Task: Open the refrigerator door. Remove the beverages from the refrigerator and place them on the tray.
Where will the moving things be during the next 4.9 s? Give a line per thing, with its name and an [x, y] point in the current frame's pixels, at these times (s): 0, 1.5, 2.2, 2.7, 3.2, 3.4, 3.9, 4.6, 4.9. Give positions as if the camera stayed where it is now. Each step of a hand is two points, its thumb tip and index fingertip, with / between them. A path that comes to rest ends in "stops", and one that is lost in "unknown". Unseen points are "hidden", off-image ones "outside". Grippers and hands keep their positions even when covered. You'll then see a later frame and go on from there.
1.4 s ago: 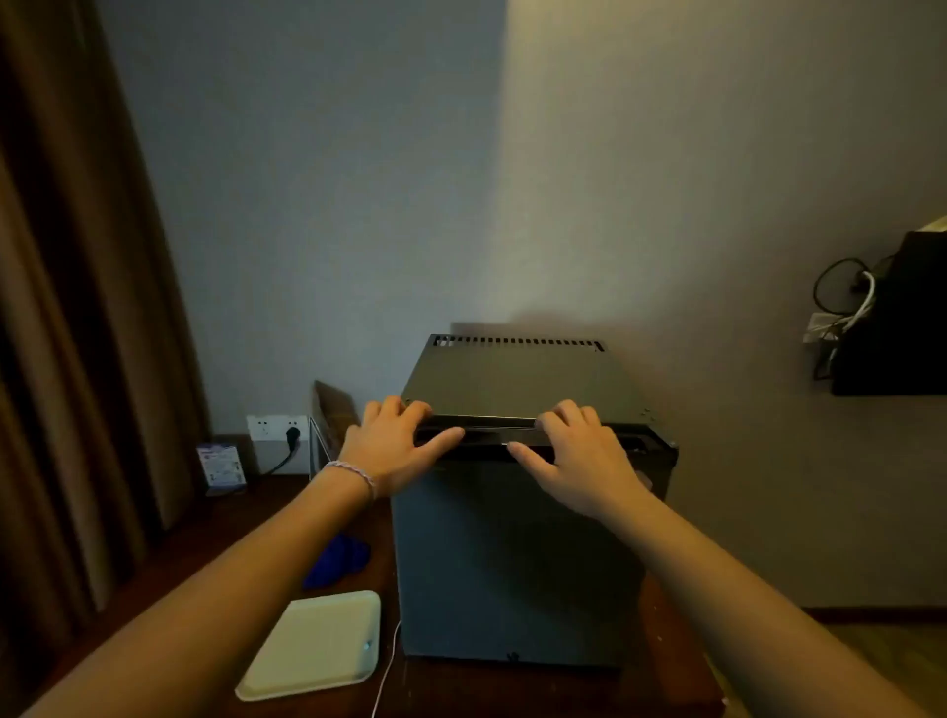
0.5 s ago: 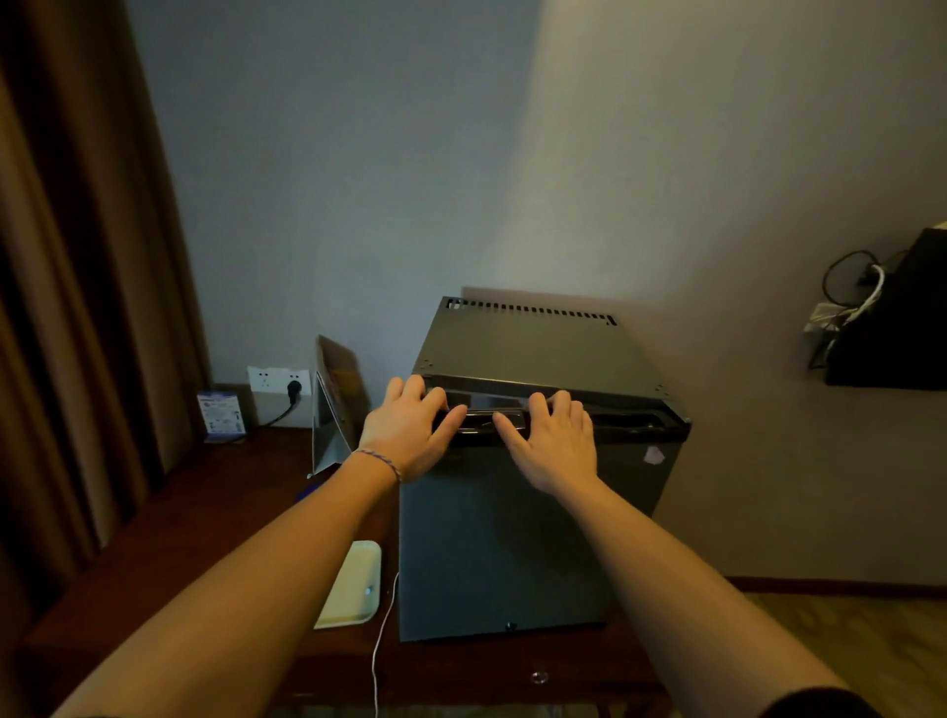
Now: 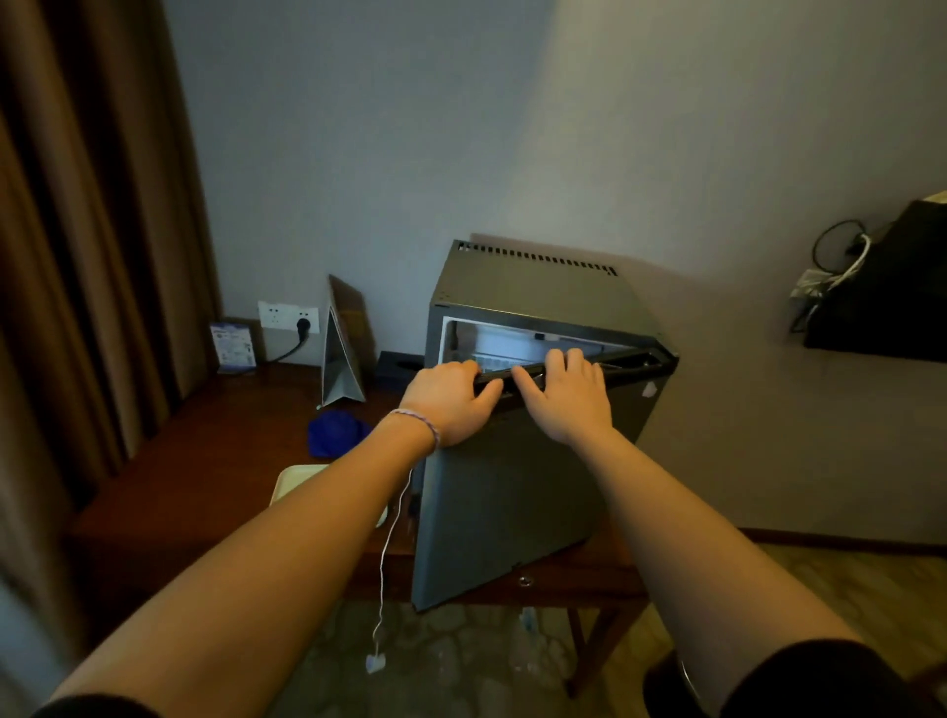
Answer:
mini fridge door: [515, 481] [766, 555] [775, 520] [706, 479] stops
clear white-capped bottle: hidden [478, 430] [478, 430] [478, 430] [477, 435] [476, 437] [475, 442] [451, 471] [409, 478]
clear white-capped bottle: hidden [499, 440] [499, 440] [499, 440] [499, 440] [499, 440] [492, 450] [481, 473] [462, 476]
left hand: [500, 376]/[480, 381] [573, 545]/[515, 535] [522, 436]/[481, 396] [515, 429]/[490, 398] [504, 428]/[489, 403] [501, 425]/[491, 399] [487, 426]/[486, 412] [460, 435]/[455, 426] [416, 443]/[413, 433]
right hand: [518, 366]/[543, 365] [765, 491]/[845, 445] [751, 414]/[843, 413] [541, 445]/[556, 426] [502, 427]/[510, 409] [500, 426]/[505, 406] [495, 428]/[502, 417] [483, 436]/[485, 428] [456, 442]/[464, 436]

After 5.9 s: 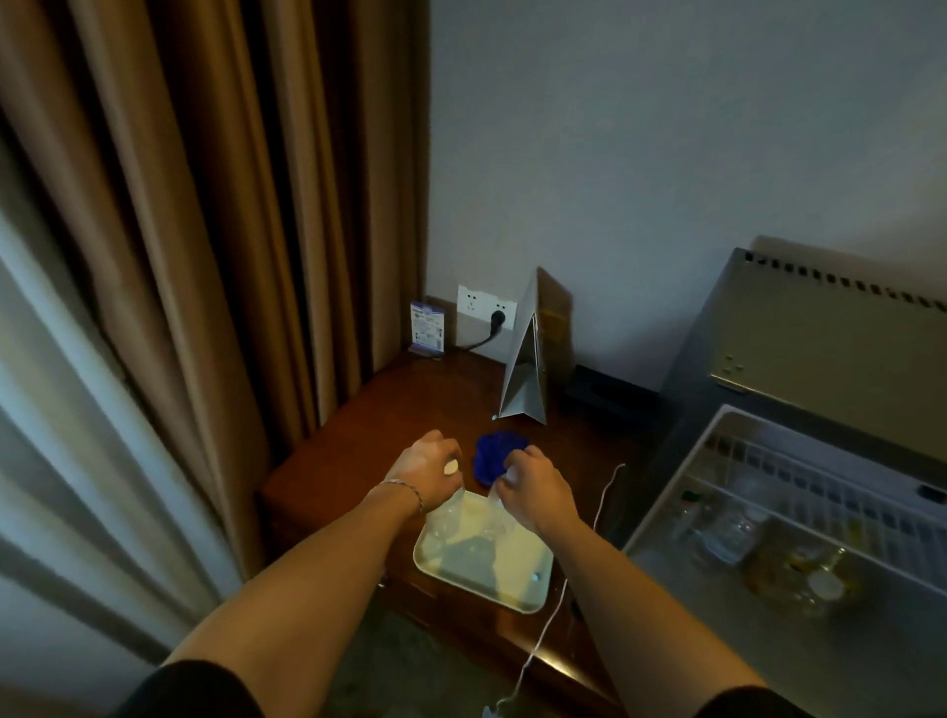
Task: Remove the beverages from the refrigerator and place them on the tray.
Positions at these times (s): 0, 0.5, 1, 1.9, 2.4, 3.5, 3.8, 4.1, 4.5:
clear white-capped bottle: [445, 503] [450, 491] [447, 496] [456, 482] stops
clear white-capped bottle: [502, 511] [491, 499] [487, 500] [492, 484] stops
white-capped bottle with water: [731, 534] [731, 534] [731, 534] [731, 534] [731, 534] [731, 534] [731, 534] [731, 534] [746, 557]
clear white-capped bottle: [811, 592] [811, 592] [811, 592] [811, 592] [811, 592] [811, 592] [811, 592] [806, 611] [801, 620]
left hand: [461, 468]/[462, 453] [470, 457]/[474, 446] [469, 462]/[472, 449] [495, 499]/[482, 471] [643, 589]/[624, 543] [794, 568]/[766, 511] [779, 545]/[751, 516] [803, 550]/[770, 511] [779, 546]/[777, 535]
right hand: [496, 479]/[503, 469] [489, 467]/[494, 456] [486, 465]/[494, 456] [504, 500]/[521, 482] [727, 614]/[751, 591] [816, 582]/[829, 559] [809, 579]/[820, 560] [819, 576]/[825, 573] [817, 589]/[824, 574]

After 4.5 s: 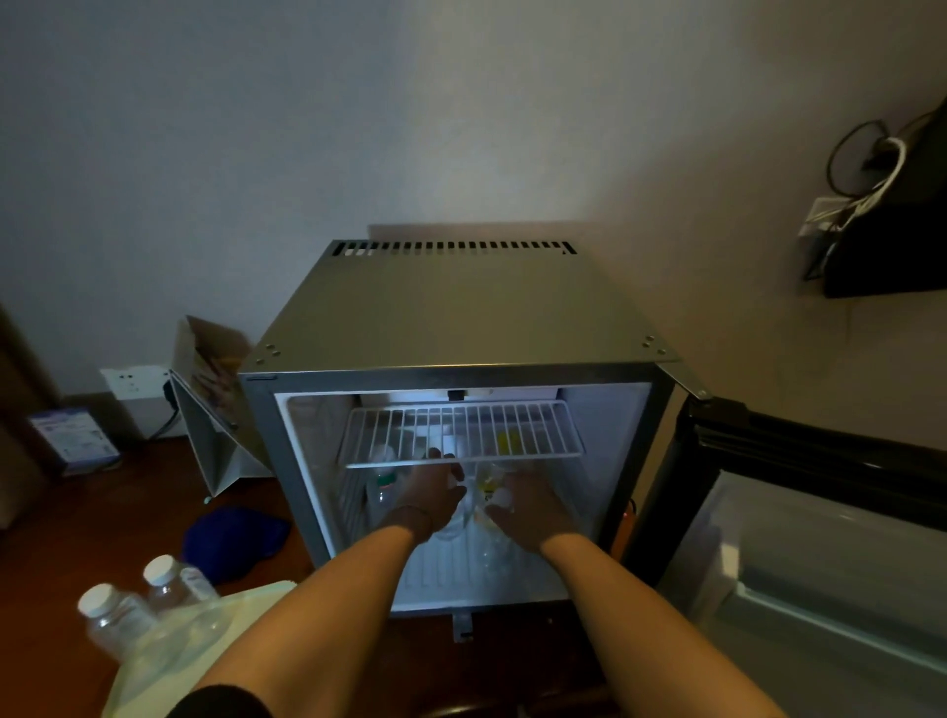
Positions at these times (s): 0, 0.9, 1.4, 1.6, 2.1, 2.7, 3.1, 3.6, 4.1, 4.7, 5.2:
white-capped bottle with water: [453, 506] [359, 640] outside outside [96, 713] [97, 710] [93, 706] stops
clear white-capped bottle: [496, 536] [421, 625] outside outside [160, 672] [174, 667] [169, 666] [172, 655] stops
left hand: [460, 484]/[459, 475] [362, 589]/[358, 583] [135, 713]/[135, 694] [72, 699]/[73, 684] [80, 653]/[79, 641] [81, 650]/[84, 640] [82, 654]/[80, 630] [120, 601]/[71, 585] [385, 580]/[344, 549] [432, 522]/[396, 474] [429, 486]/[388, 453]
right hand: [489, 505]/[497, 487] [401, 589]/[420, 571] [219, 709]/[237, 676] [135, 696]/[158, 664] [109, 649]/[134, 611] [133, 644]/[157, 615] [127, 645]/[156, 608] [238, 624]/[259, 595] [455, 565]/[471, 531] [491, 503]/[511, 484] [490, 472]/[508, 467]

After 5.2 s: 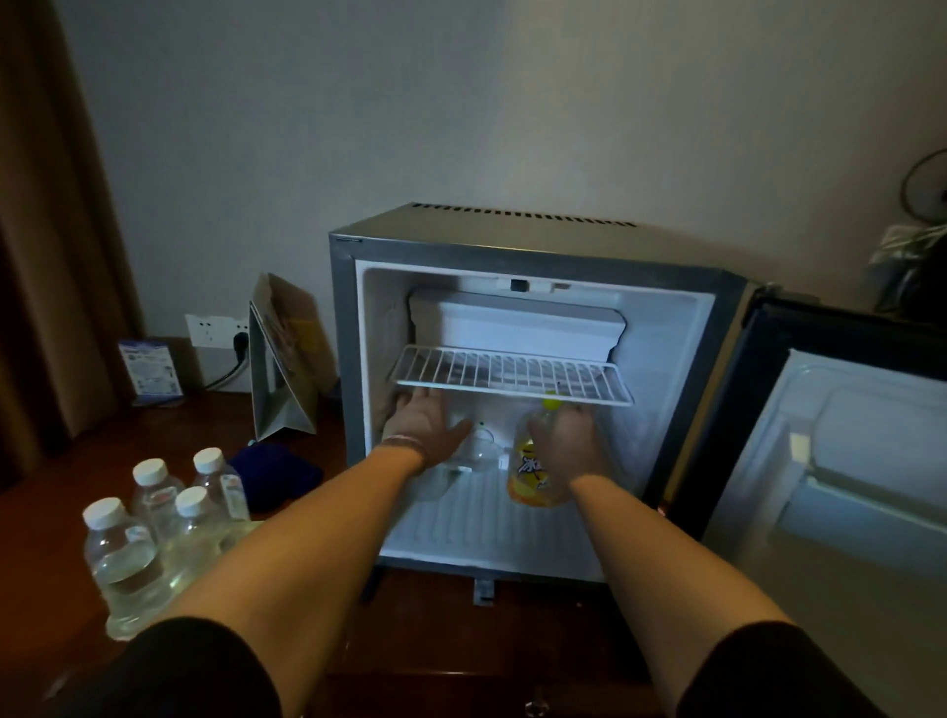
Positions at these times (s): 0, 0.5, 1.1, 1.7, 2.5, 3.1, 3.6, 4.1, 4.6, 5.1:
clear bottle with green neck band: [431, 474] [435, 468] [429, 501] [199, 584] outside outside [36, 491] stops
yellow-capped bottle with yellow label: [536, 463] [535, 464] [499, 526] [321, 558] outside [34, 481] [98, 469] [97, 473] [108, 462] [108, 462]
left hand: [472, 421]/[435, 391] [459, 420]/[446, 397] [448, 441]/[434, 419] [201, 492]/[195, 476] outside outside [34, 434]/[32, 423] [28, 442]/[17, 438] [22, 417]/outside [180, 412]/[169, 393]
right hand: [534, 419]/[552, 422] [529, 415]/[540, 435] [490, 454]/[508, 466] [281, 490]/[313, 475] outside [11, 438]/[26, 422] [78, 427]/[101, 420] [85, 429]/[100, 420] [82, 400]/[119, 386] [193, 413]/[217, 399]

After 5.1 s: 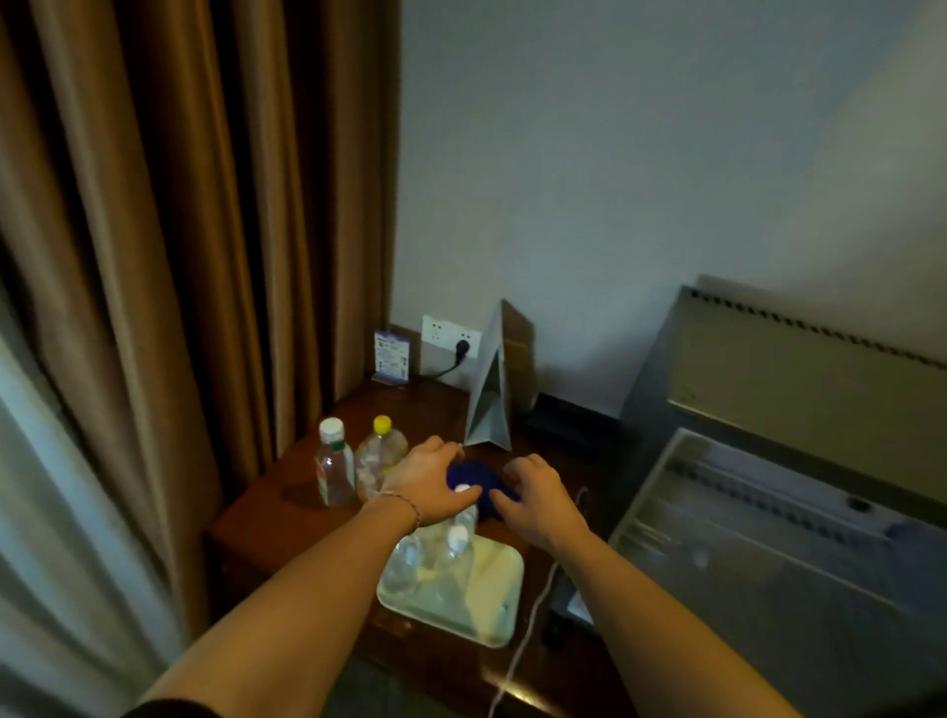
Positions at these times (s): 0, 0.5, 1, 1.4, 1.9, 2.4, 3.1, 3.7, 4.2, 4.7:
clear bottle with white cap and label: [678, 556] [678, 556] [678, 556] [678, 556] [665, 561] [686, 622] [594, 664] [504, 540] [493, 549] [493, 547]
left hand: [480, 488]/[462, 454] [634, 648]/[598, 576] [690, 660]/[660, 591] [666, 638]/[637, 585] [663, 633]/[631, 584] [660, 654]/[621, 593] [512, 652]/[473, 596] [454, 515]/[431, 492] [476, 545]/[471, 504] [477, 547]/[470, 531]
right hand: [490, 492]/[502, 477] [708, 648]/[715, 612] [725, 630]/[737, 598] [691, 590]/[704, 571] [696, 581]/[697, 568] [702, 598]/[707, 577] [583, 607]/[590, 585] [504, 517]/[512, 493] [494, 527]/[497, 511] [487, 525]/[492, 517]

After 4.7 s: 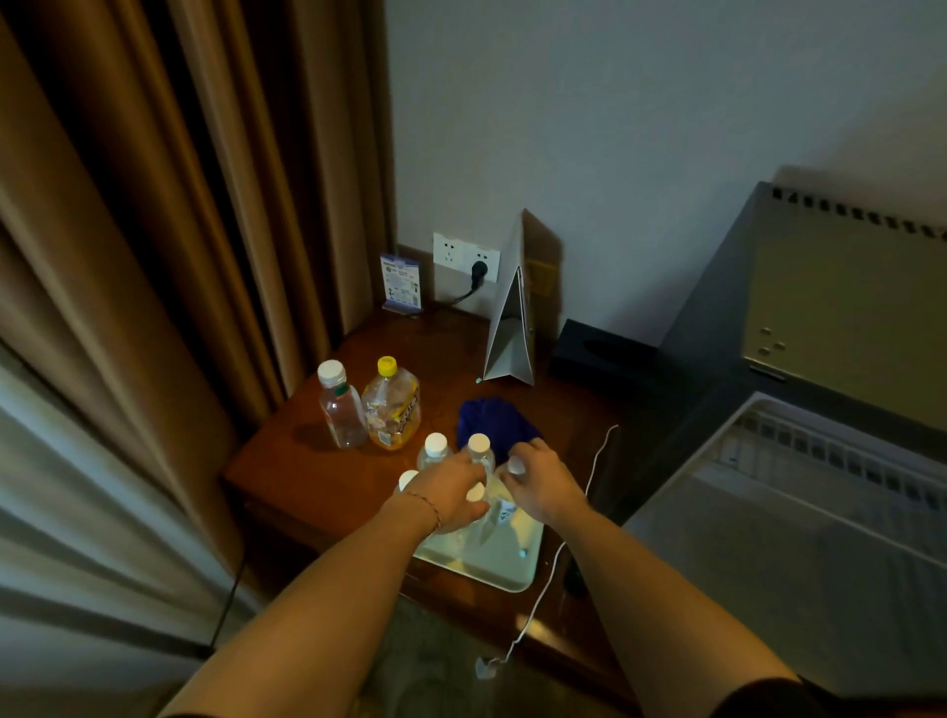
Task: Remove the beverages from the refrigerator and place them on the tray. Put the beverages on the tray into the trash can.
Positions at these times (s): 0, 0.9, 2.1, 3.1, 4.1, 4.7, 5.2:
clear white-capped bottle: [468, 521] [509, 568] hidden outside outside outside hidden
clear bottle with white cap and label: [506, 499] [557, 576] hidden outside outside outside hidden
left hand: [489, 499]/[483, 480] [538, 545]/[535, 529] unknown
right hand: [501, 473]/[507, 465] [561, 551]/[574, 542] unknown

